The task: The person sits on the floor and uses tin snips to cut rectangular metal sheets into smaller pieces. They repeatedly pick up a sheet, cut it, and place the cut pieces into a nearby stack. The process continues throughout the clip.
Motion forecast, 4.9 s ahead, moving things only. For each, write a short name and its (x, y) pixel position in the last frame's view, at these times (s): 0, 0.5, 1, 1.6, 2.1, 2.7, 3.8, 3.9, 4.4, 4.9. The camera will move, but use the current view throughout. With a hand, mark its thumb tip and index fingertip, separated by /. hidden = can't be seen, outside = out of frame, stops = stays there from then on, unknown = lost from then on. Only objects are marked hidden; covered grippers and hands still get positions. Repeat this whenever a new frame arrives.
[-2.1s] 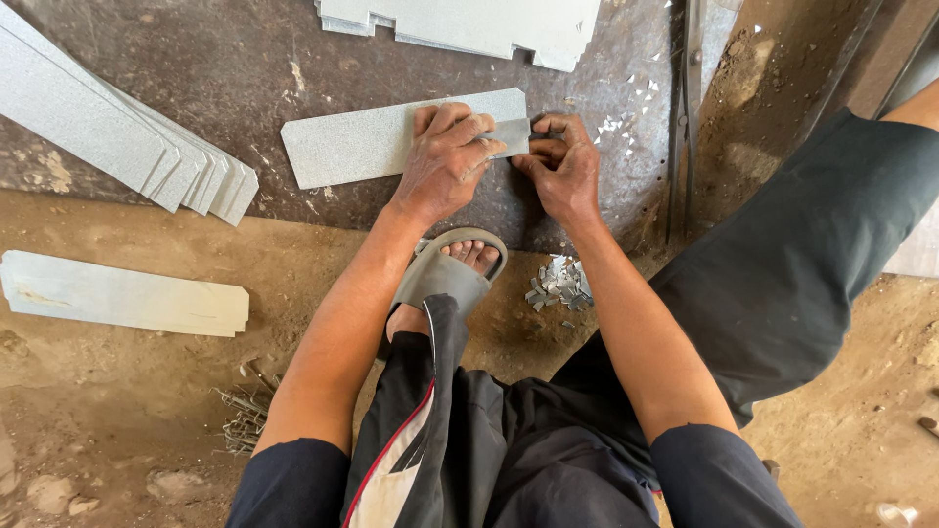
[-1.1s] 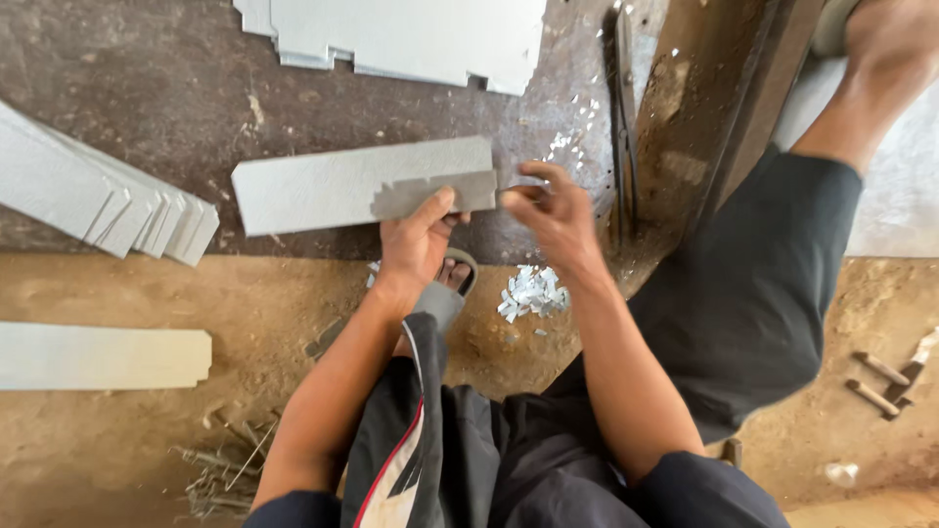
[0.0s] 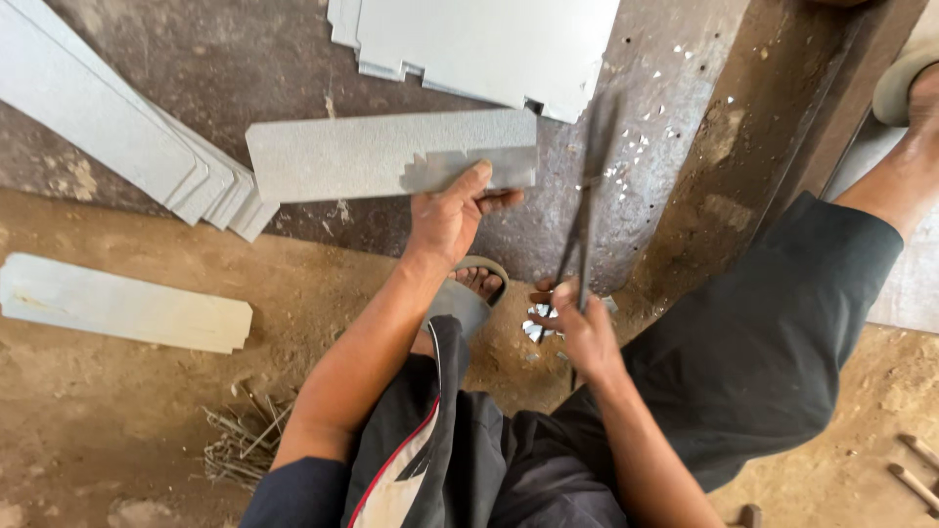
rectangular metal sheet with clipped corners: (392, 154) (385, 159) (384, 155) (341, 103) (400, 134) (414, 125) (395, 151) (409, 154) (406, 170) (402, 159)
small notched metal template: (468, 170) (461, 169) (461, 170) (393, 143) (424, 173) (438, 176) (439, 168) (455, 175) (458, 190) (461, 187)
long tin snips: (587, 220) (529, 260) (528, 253) (532, 267) (525, 263) (535, 265) hidden hidden (663, 217) (663, 217)
left hand: (480, 169)/(485, 154) (479, 169)/(483, 154) (478, 169)/(484, 163) (408, 147)/(407, 127) (435, 186)/(430, 150) (449, 190)/(443, 150) (443, 170)/(462, 155) (459, 183)/(473, 175) (463, 194)/(467, 183) (474, 196)/(474, 189)
right hand: (559, 285)/(541, 297) (518, 313)/(510, 306) (517, 302)/(527, 324) (566, 331)/(554, 314) (580, 300)/(572, 294) (599, 292)/(617, 290) unknown

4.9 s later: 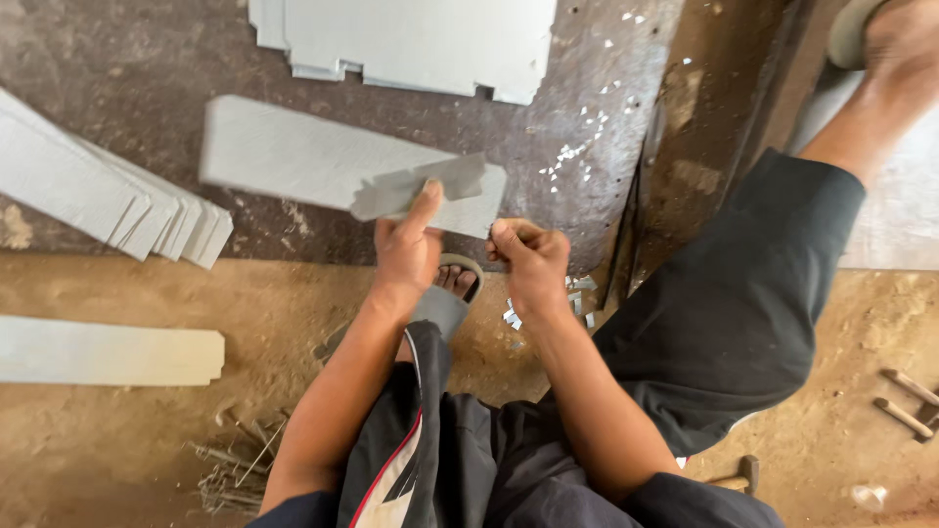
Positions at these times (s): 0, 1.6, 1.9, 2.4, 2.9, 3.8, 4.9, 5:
rectangular metal sheet with clipped corners: (352, 164) (171, 234) (184, 242) (266, 203) (267, 185) (266, 197) (271, 201) (308, 190)
small notched metal template: (420, 186) (239, 214) (245, 224) (334, 202) (332, 187) (327, 202) (335, 208) (377, 207)
left hand: (434, 195)/(434, 187) (248, 223)/(233, 191) (250, 228)/(244, 204) (335, 201)/(322, 177) (333, 197)/(319, 179) (329, 203)/(315, 187) (341, 211)/(331, 189) (381, 205)/(371, 186)
right hand: (499, 229)/(495, 234) (382, 158)/(400, 157) (463, 236)/(459, 201) (601, 152)/(629, 106) unknown

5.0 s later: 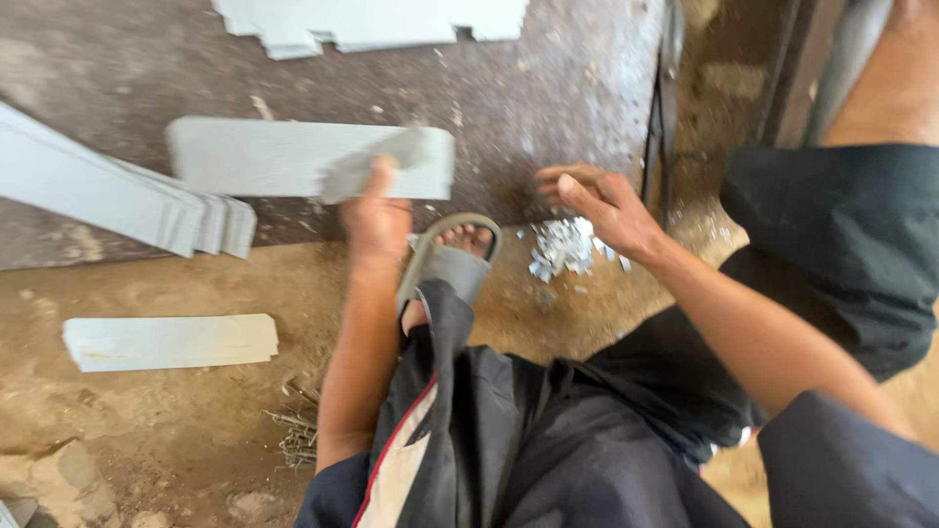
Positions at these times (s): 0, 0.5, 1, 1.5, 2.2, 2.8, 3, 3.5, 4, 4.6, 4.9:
rectangular metal sheet with clipped corners: (311, 158) (411, 106) (410, 103) (240, 92) (230, 138) (330, 134) (364, 171) (288, 144) (358, 119) stops
small notched metal template: (373, 163) (404, 175) (407, 153) (407, 153) (407, 153) (407, 153) (407, 153) (407, 153) (404, 154) (374, 95) (375, 94)
left hand: (383, 163)/(372, 145) (407, 169)/(439, 182) (447, 162)/(430, 138) (304, 97)/(285, 43) (286, 124)/(259, 72) (372, 117)/(368, 77) (383, 126)/(379, 89) (254, 124)/(266, 96) (423, 186)/(418, 167) (378, 119)/(374, 113) (377, 114)/(372, 98)
right hand: (563, 187)/(548, 174) (518, 88)/(514, 101) (523, 86)/(518, 97) (530, 29)/(528, 25) (558, 156)/(563, 164) (445, 123)/(435, 104) (409, 129)/(395, 121) (428, 149)/(421, 153) (469, 97)/(469, 97) (467, 104)/(469, 83) (467, 127)/(468, 83)

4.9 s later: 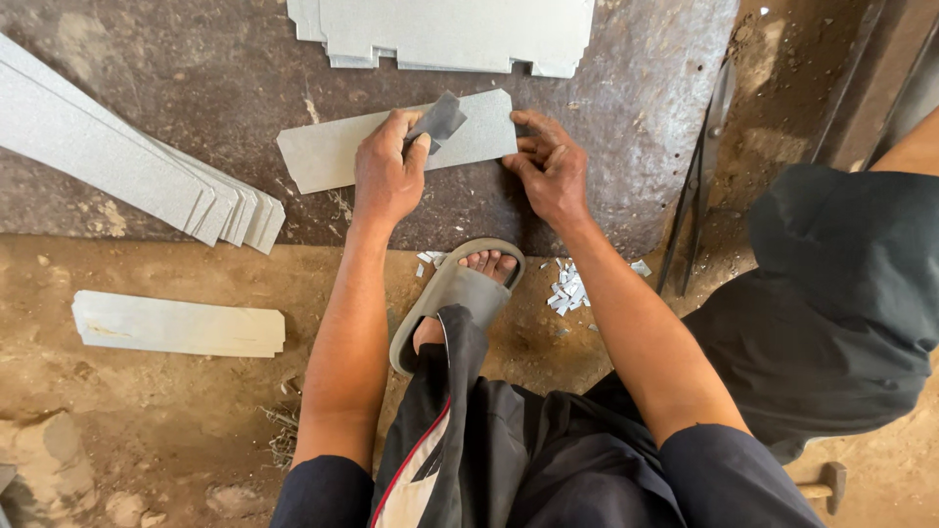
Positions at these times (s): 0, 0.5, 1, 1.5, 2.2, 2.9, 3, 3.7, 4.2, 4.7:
rectangular metal sheet with clipped corners: (396, 141) (396, 151) (397, 150) (397, 152) (401, 153) (385, 171) (391, 173) (399, 168) (386, 133) (388, 140)
small notched metal template: (434, 125) (464, 135) (473, 143) (476, 145) (459, 156) (444, 185) (448, 191) (448, 187) (445, 146) (445, 149)
long tin snips: (703, 169) (703, 169) (703, 169) (703, 169) (703, 169) (702, 165) (699, 170) (707, 173) (634, 206) (541, 238)
left hand: (424, 137)/(421, 120) (474, 163)/(465, 129) (472, 170)/(481, 153) (470, 169)/(480, 157) (510, 200)/(507, 185) (461, 181)/(460, 167) (464, 185)/(462, 167) (478, 181)/(476, 157) (475, 141)/(477, 123) (482, 143)/(485, 127)
right hand: (507, 159)/(516, 118) (503, 153)/(512, 109) (507, 154)/(521, 112) (506, 154)/(520, 114) (511, 158)/(529, 132) (669, 224)/(708, 214) (670, 230)/(706, 225) (678, 231)/(686, 236) (586, 266)/(570, 278) (536, 293)/(525, 286)

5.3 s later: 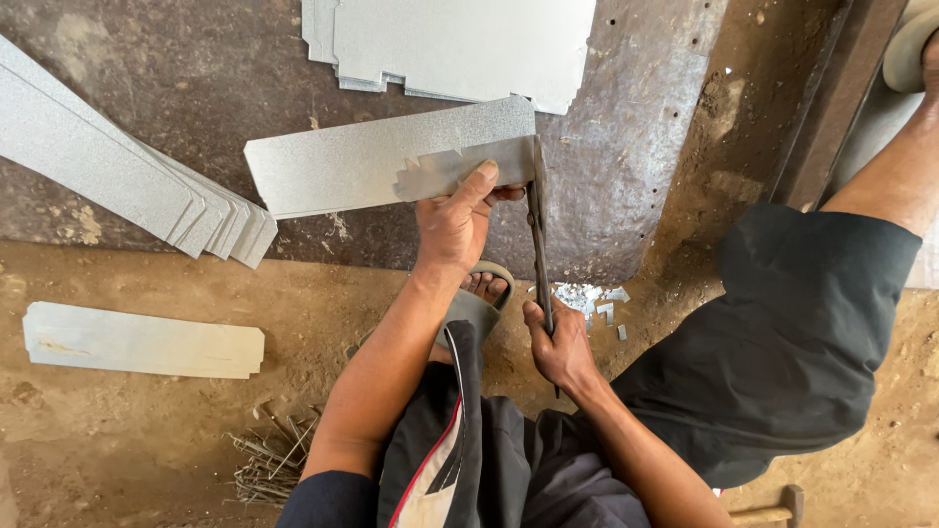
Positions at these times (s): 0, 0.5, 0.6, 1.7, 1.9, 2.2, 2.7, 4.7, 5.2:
rectangular metal sheet with clipped corners: (390, 157) (352, 124) (365, 106) (448, 161) (451, 161) (459, 163) (457, 164) hidden hidden
small notched metal template: (464, 169) (418, 146) (404, 154) (450, 196) (453, 197) (461, 204) (461, 199) (385, 231) (409, 241)
long tin snips: (540, 257) (545, 275) (549, 272) (530, 284) (531, 284) (541, 288) (539, 284) (660, 250) (660, 250)
left hand: (487, 170)/(488, 153) (440, 151)/(441, 135) (422, 155)/(421, 133) (468, 208)/(468, 177) (472, 210)/(469, 178) (480, 217)/(479, 183) (478, 211)/(471, 179) (394, 227)/(419, 220) (415, 235)/(435, 227)
right hand: (529, 303)/(535, 323) (549, 335)/(531, 315) (570, 333)/(554, 314) (600, 320)/(584, 301) (600, 317)/(590, 303) (616, 314)/(629, 303) (611, 316)/(626, 307) (536, 176)/(529, 183) (505, 315)/(503, 309)

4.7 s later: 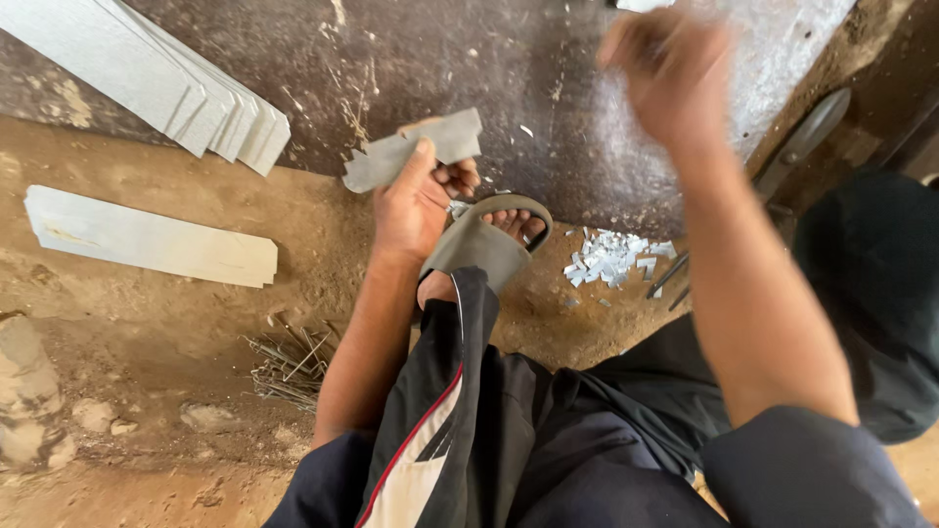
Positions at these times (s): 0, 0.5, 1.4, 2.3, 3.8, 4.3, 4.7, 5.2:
small notched metal template: (412, 150) (437, 163) (454, 155) (557, 109) (558, 107) (564, 112) stops
few long metal sheets: (95, 51) (95, 51) (95, 51) outside outside outside (418, 48) (418, 67)
left hand: (423, 144)/(454, 139) (447, 159)/(472, 151) (473, 155)/(490, 157) (159, 51)/(48, 23) (98, 41)/(42, 42) (338, 106)/(337, 100) (427, 141)/(425, 143) (446, 171)/(450, 153)
right hand: (604, 96)/(594, 106) (536, 258)/(534, 251) (579, 271)/(609, 276) (585, 124)/(600, 114) (585, 124)/(599, 113) (507, 109)/(480, 118) (502, 139)/(491, 130) (507, 155)/(486, 159)

